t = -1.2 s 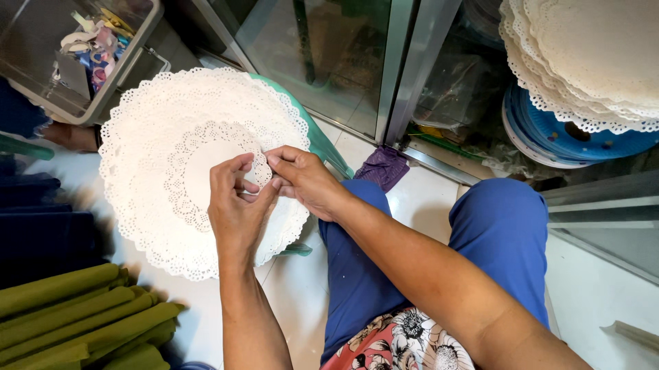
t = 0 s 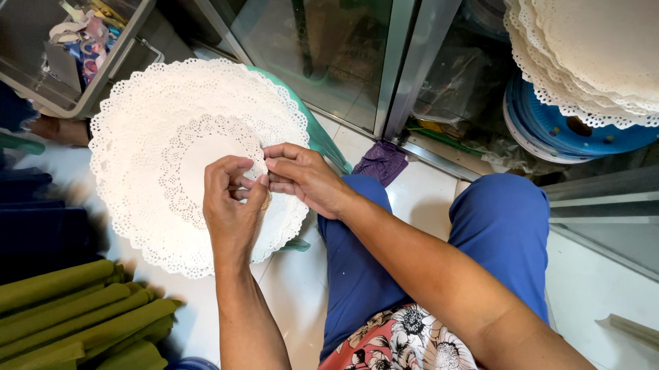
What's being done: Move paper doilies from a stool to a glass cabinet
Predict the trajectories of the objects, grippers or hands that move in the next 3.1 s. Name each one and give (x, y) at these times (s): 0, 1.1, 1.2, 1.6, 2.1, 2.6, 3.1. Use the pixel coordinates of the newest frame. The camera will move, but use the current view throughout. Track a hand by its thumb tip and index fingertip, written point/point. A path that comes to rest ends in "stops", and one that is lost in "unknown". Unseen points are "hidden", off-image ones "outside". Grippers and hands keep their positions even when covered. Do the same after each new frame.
right hand: (269, 161)/(261, 156) (269, 167)/(260, 157) (271, 166)/(261, 157) (268, 169)/(260, 155) (271, 166)/(266, 158) (270, 168)/(266, 166) (263, 173)/(258, 168)

